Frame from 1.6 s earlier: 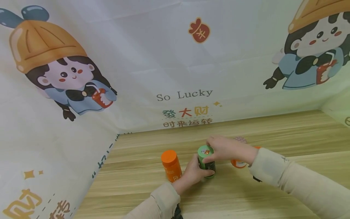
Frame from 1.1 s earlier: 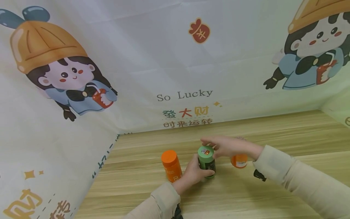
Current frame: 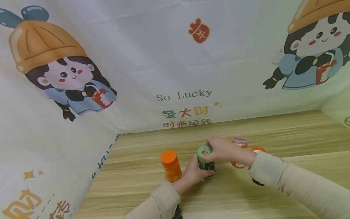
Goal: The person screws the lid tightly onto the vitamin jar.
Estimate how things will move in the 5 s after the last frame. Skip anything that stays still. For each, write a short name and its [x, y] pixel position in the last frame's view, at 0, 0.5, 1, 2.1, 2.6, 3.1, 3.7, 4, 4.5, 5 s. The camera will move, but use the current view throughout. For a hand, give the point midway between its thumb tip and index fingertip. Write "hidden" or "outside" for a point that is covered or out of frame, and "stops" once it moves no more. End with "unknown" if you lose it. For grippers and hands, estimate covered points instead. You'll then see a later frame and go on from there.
grey lid with orange inner rim: [259, 151] [259, 151] [259, 151] [259, 153] [258, 153] [256, 153] [258, 152] [257, 148] [251, 146] [243, 147]
orange vitamin jar with foil seal: [238, 154] [238, 154] [238, 154] [238, 154] [239, 153] [239, 152] [239, 155] [239, 158] [238, 162] [238, 163]
left hand: [203, 159] [203, 159] [202, 159] [226, 145] [231, 151] [231, 149] [232, 153] [232, 156] [232, 159] [231, 160]
right hand: [199, 151] [201, 151] [209, 133] [248, 151] [245, 151] [245, 152] [244, 149] [242, 146] [236, 142] [230, 147]

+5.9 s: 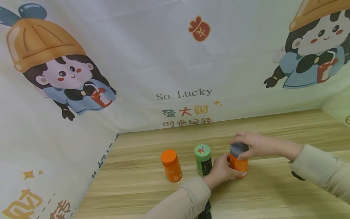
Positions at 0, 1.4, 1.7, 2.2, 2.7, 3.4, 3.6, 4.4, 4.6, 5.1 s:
right hand: [225, 150] [230, 149] [230, 148] [233, 147] [231, 148] [231, 150] [230, 149] [233, 145] [232, 148] [230, 148]

